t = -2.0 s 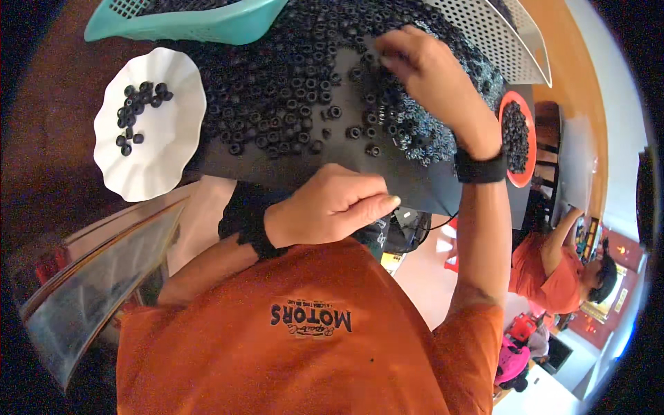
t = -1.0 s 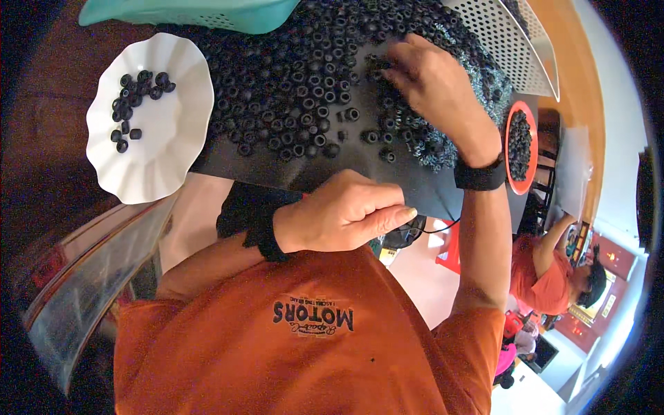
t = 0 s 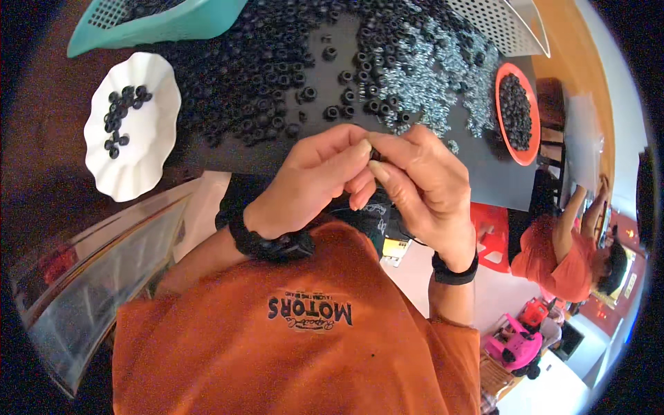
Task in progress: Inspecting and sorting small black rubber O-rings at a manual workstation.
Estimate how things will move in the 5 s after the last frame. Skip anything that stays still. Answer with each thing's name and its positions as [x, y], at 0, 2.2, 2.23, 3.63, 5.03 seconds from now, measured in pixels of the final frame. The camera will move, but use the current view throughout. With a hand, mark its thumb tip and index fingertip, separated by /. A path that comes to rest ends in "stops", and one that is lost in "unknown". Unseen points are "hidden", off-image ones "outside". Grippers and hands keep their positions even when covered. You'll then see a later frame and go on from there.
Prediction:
black plastic barrel-shaped ring: [375, 155] [364, 166] [364, 166] [365, 161] [359, 149]
left hand: [358, 139]/[377, 156] [357, 161]/[360, 165] [357, 161]/[361, 165] [357, 154]/[364, 159] [344, 137]/[368, 139]
right hand: [381, 168]/[376, 141] [472, 124]/[473, 115] [471, 124]/[472, 115] [479, 103]/[477, 94] [371, 155]/[363, 141]

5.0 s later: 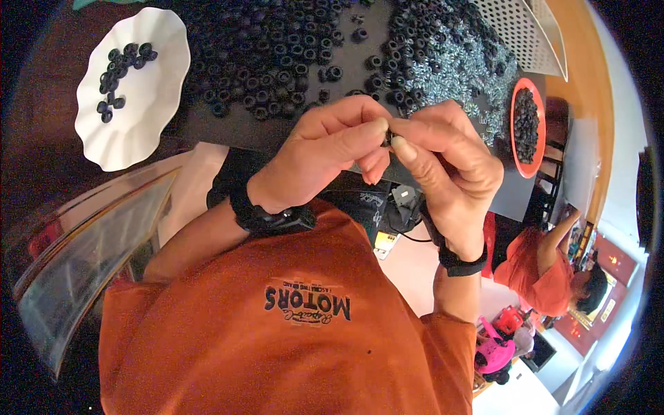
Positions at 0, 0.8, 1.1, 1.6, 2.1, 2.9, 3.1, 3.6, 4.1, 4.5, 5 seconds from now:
black plastic barrel-shaped ring: [387, 138] [376, 126] [359, 124] [361, 125] [362, 124] [373, 142] [372, 146] [371, 155] [373, 163] hidden hidden
small metal coil spring: [393, 136] [377, 130] [361, 123] [363, 124] [366, 123] hidden hidden hidden hidden hidden hidden
small black plastic plunger: hidden hidden hidden hidden [392, 102] [383, 156] [382, 157] [385, 165] [382, 171] hidden hidden
left hand: [373, 123]/[396, 130] [361, 117]/[385, 123] [346, 109]/[363, 120] [350, 111]/[365, 124] [353, 104]/[365, 123] [358, 120]/[380, 138] [360, 125]/[373, 146] [363, 129]/[367, 163] [369, 145]/[361, 175] [369, 150]/[362, 181] [373, 148]/[354, 187]
right hand: [401, 147]/[397, 130] [390, 151]/[384, 111] [415, 41]/[405, 23] [370, 20]/[363, 8] [402, 117]/[402, 105] [379, 170]/[391, 138] [377, 166]/[390, 142] [377, 179]/[394, 156] [376, 185]/[398, 164] [364, 188]/[382, 133] [363, 186]/[363, 141]

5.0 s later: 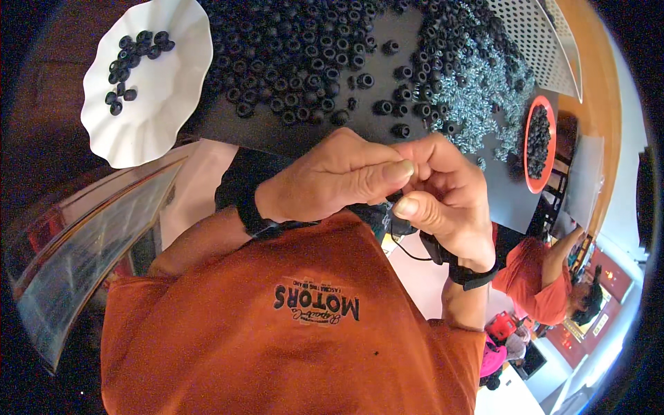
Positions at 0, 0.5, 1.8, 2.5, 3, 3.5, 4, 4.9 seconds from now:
black plastic barrel-shaped ring: hidden hidden [408, 142] [429, 131] [437, 145] [427, 146] [421, 176] [423, 186]
small black plastic plunger: hidden hidden [413, 145] hidden hidden [435, 143] [423, 185] [427, 190]
left hand: [408, 171]/[380, 203] [407, 162]/[370, 197] [394, 122]/[412, 134] [404, 75]/[433, 127] [410, 109]/[443, 134] [404, 107]/[435, 149] [413, 149]/[416, 177] [418, 168]/[414, 185]
right hand: [392, 205]/[393, 159] [397, 179]/[388, 164] [415, 161]/[431, 148] [438, 161]/[451, 138] [454, 157]/[477, 156] [439, 170]/[435, 121] [417, 201]/[426, 162] [403, 193]/[425, 190]

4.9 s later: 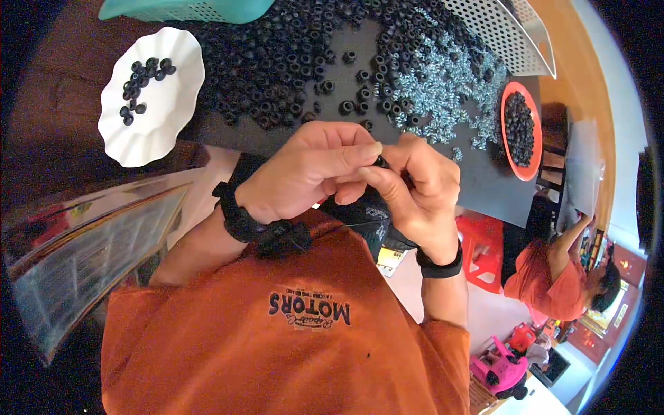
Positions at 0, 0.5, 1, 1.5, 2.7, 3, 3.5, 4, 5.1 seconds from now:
black plastic barrel-shaped ring: [381, 162] [382, 150] [441, 165] hidden hidden hidden hidden hidden hidden
small black plastic plunger: [385, 165] [383, 160] [440, 171] hidden hidden hidden hidden hidden hidden
left hand: [370, 144]/[373, 163] [373, 134]/[383, 155] [386, 145]/[386, 168] [376, 141]/[373, 164] [386, 170]/[376, 179] [387, 178]/[375, 181] [387, 179]/[381, 181] [386, 178]/[380, 179] [349, 105]/[375, 120]
right hand: [364, 172]/[383, 166] [387, 186]/[398, 143] [429, 179]/[448, 160] [529, 143]/[528, 135] [417, 56]/[411, 34] [373, 13]/outside [392, 32]/[376, 18] [386, 28]/[377, 15] [373, 141]/[371, 113]

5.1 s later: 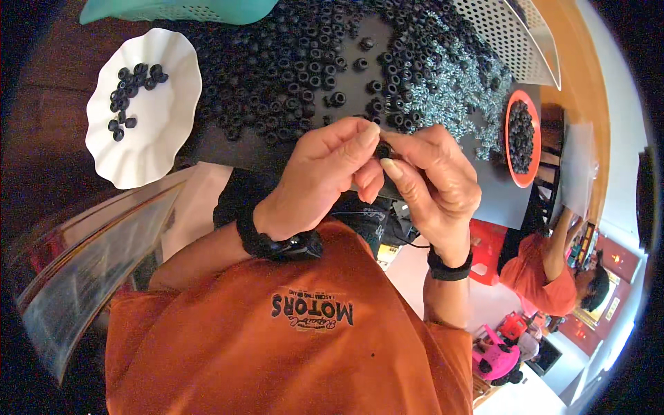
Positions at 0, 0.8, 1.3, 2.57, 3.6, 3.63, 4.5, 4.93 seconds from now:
black plastic barrel-shaped ring: [383, 151] [379, 150] [383, 156] [388, 170] [389, 173] [390, 173] [385, 165] [385, 160]
left hand: [365, 126]/[390, 141] [362, 130]/[382, 146] [367, 134]/[382, 159] [382, 157]/[385, 164] [383, 165]/[387, 167] [384, 165]/[387, 167] [381, 153]/[386, 163] [378, 142]/[385, 160]
right hand: [388, 165]/[389, 136] [382, 169]/[388, 143] [384, 172]/[390, 143] [479, 105]/[478, 91] [496, 109]/[494, 98] [496, 109]/[495, 99] [484, 117]/[484, 112] [412, 175]/[419, 169]

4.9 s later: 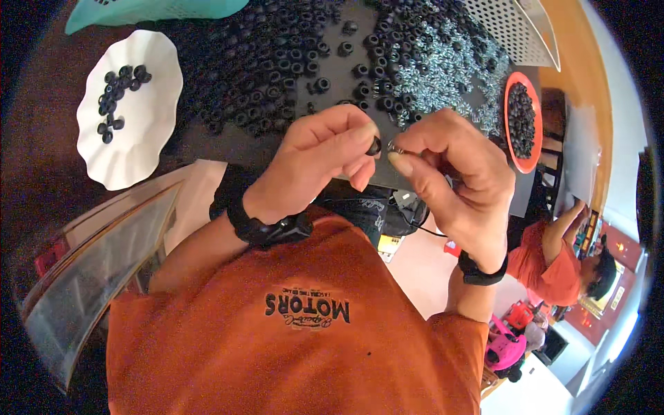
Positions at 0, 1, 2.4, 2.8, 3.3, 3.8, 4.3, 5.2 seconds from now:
black plastic barrel-shaped ring: [373, 146] [367, 149] [349, 134] [359, 146] [367, 157] [367, 161] [368, 170] hidden
small metal coil spring: [395, 148] hidden [352, 134] [362, 147] hidden hidden hidden hidden
small black plastic plunger: hidden hidden [385, 87] [378, 166] [380, 175] [374, 173] [369, 181] hidden
left hand: [365, 127]/[373, 146] [358, 131]/[371, 150] [334, 113]/[353, 130] [347, 126]/[365, 144] [357, 148]/[371, 152] [358, 152]/[370, 167] [358, 155]/[362, 172] [354, 168]/[347, 200]
right hand: [402, 161]/[409, 154] [375, 143]/[381, 141] [385, 105]/[387, 82] [365, 179]/[387, 160] [366, 193]/[389, 168] [364, 188]/[386, 169] [364, 200]/[382, 179] [347, 199]/[345, 155]

